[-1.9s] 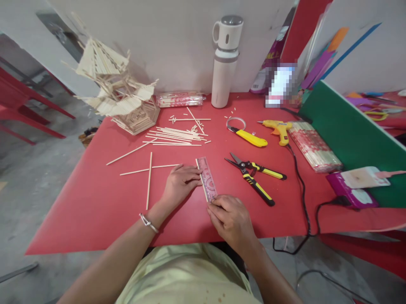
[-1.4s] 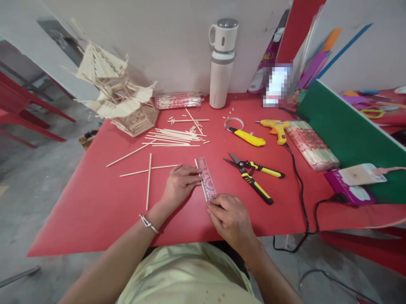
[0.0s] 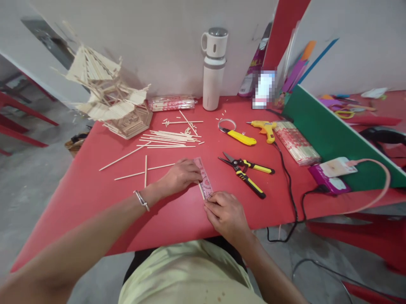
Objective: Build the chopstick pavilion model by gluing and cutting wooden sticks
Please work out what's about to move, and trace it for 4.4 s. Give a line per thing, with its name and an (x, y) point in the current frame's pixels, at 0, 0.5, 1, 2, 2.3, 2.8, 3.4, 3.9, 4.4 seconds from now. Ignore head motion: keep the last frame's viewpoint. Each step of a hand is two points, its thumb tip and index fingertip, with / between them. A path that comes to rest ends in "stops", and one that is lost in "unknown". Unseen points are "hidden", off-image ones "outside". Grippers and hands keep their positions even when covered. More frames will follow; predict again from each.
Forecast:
pink transparent ruler: (205, 183) (205, 184) (203, 184) (199, 189) (199, 189) hidden hidden hidden hidden
yellow and black snips: (243, 170) (243, 170) (243, 170) (237, 170) (216, 183) (176, 177) (174, 160) (168, 163) (168, 168)
wooden stick: (200, 183) (199, 186) (197, 187) (175, 155) (157, 144) (140, 139) (141, 138) (130, 140) (129, 146)
left hand: (201, 180)/(202, 183) (199, 181)/(199, 185) (196, 181)/(198, 185) (173, 162)/(170, 167) (158, 149)/(155, 157) (141, 141)/(137, 151) (143, 135)/(143, 147) (128, 137)/(139, 149) (130, 146)/(138, 154)
right hand: (208, 205)/(204, 207) (207, 206)/(202, 205) (206, 207)/(201, 207) (240, 182)/(255, 166) (231, 185)/(212, 194) (193, 214)/(172, 193) (184, 186)/(177, 153) (183, 190)/(178, 147) (179, 190)/(175, 154)

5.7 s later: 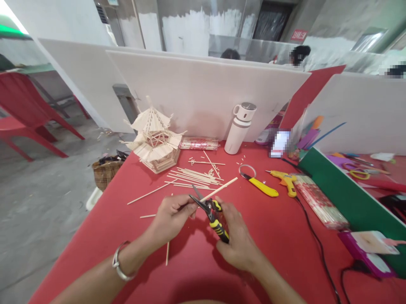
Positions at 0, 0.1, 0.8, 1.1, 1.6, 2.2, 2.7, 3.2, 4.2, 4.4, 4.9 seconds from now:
wooden stick: (195, 203) (196, 205) (196, 209) (196, 212) (194, 206) (196, 208) (196, 209) (197, 212) (196, 206) stops
left hand: (196, 205)/(195, 216) (198, 206)/(196, 217) (201, 211)/(200, 213) (199, 213)/(200, 215) (198, 205)/(199, 216) (203, 209)/(199, 217) (204, 208)/(203, 214) (202, 211)/(202, 216) (202, 208)/(202, 216) stops

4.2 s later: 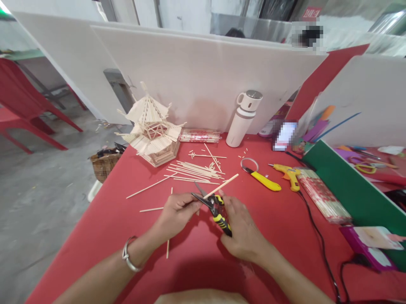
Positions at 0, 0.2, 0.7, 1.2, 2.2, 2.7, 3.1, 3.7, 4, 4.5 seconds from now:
yellow and black snips: (216, 210) (217, 211) (217, 211) (217, 213) (227, 206) (264, 215) stops
wooden stick: (196, 202) (196, 203) (196, 202) (196, 201) (194, 200) (188, 185) (198, 167) (170, 169) (154, 193) (158, 225)
short wooden stick offcut: hidden hidden hidden hidden (224, 132) hidden hidden hidden (219, 154) (223, 160)
left hand: (202, 203)/(202, 211) (205, 204)/(203, 209) (205, 204)/(201, 211) (202, 202)/(200, 213) (206, 198)/(201, 213) (201, 186)/(193, 194) (208, 166)/(200, 176) (179, 166)/(176, 178) (154, 194)/(160, 193) (154, 226)/(160, 226)
right hand: (226, 232)/(219, 194) (227, 233)/(220, 193) (227, 233)/(218, 194) (225, 236)/(215, 200) (231, 233)/(220, 205) (264, 226)/(271, 209) (225, 160)/(226, 161) (218, 152)/(219, 146) (222, 152)/(221, 154) (230, 155)/(225, 156)

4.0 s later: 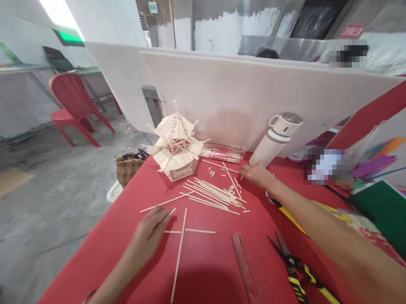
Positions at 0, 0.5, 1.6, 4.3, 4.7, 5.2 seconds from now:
wooden stick: (171, 213) (169, 251) (160, 255) stops
short wooden stick offcut: (242, 176) (247, 183) (194, 283) stops
short wooden stick: (200, 231) (200, 231) (200, 231) (200, 231) (198, 232) (192, 230)
left hand: (171, 216)/(176, 214) (165, 253)/(171, 253) (170, 167)/(166, 164) (170, 157)/(166, 154) (155, 189)/(156, 187) (176, 229)/(180, 233)
right hand: (246, 174)/(244, 175) (255, 178)/(248, 178) (199, 221)/(196, 221) (204, 249)/(200, 242) (204, 235)/(202, 227) (200, 230)/(198, 235)

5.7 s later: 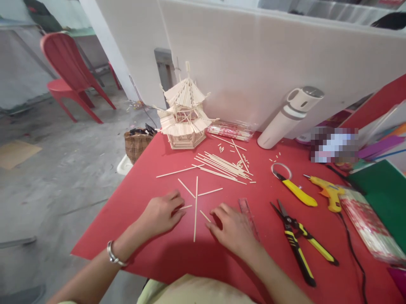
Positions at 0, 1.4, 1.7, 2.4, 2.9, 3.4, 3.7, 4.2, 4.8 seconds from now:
pink transparent ruler: (249, 222) (249, 222) (249, 222) (249, 222) (261, 233) (262, 244) (263, 251) (261, 253) (253, 234)
wooden stick: (181, 209) (185, 206) (185, 206) (188, 206) (189, 204) (187, 204) (187, 204) (187, 204) (188, 207)
short wooden stick offcut: (209, 220) (209, 208) stops
short wooden stick: (187, 187) (192, 197) (192, 197) (188, 191) stops
short wooden stick: (210, 192) (204, 198) (204, 198) (210, 195) stops
left hand: (183, 208)/(180, 210) (186, 193)/(190, 197) (185, 193)/(190, 196) (188, 205)/(186, 209) (186, 199)/(186, 202) (181, 194)/(182, 195) (179, 193)/(180, 194) (182, 203)/(182, 201) (182, 211)/(183, 213)
right hand: (210, 219)/(213, 217) (207, 196)/(206, 198) (207, 197)/(205, 197) (208, 209)/(209, 209) (255, 225)/(251, 224) (260, 249)/(262, 240) (260, 253)/(260, 243) (256, 252)/(256, 240) (213, 210)/(210, 210)

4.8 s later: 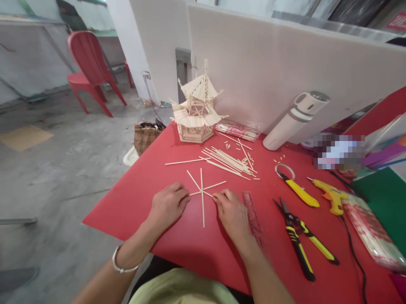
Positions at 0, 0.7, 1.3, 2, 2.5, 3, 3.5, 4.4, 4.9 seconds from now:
left hand: (188, 194)/(187, 198) (189, 195)/(188, 199) (190, 195)/(189, 199) (190, 196)/(189, 199) (191, 196)/(188, 199) (189, 195)/(186, 201) (189, 192)/(187, 197) (211, 184)/(208, 184) (187, 190)/(188, 193)
right hand: (216, 197)/(214, 198) (217, 197)/(214, 198) (214, 197)/(213, 197) (214, 196)/(213, 198) (213, 196)/(212, 195) (214, 195)/(211, 197) (218, 198)/(214, 197) (345, 197)/(345, 197) unknown

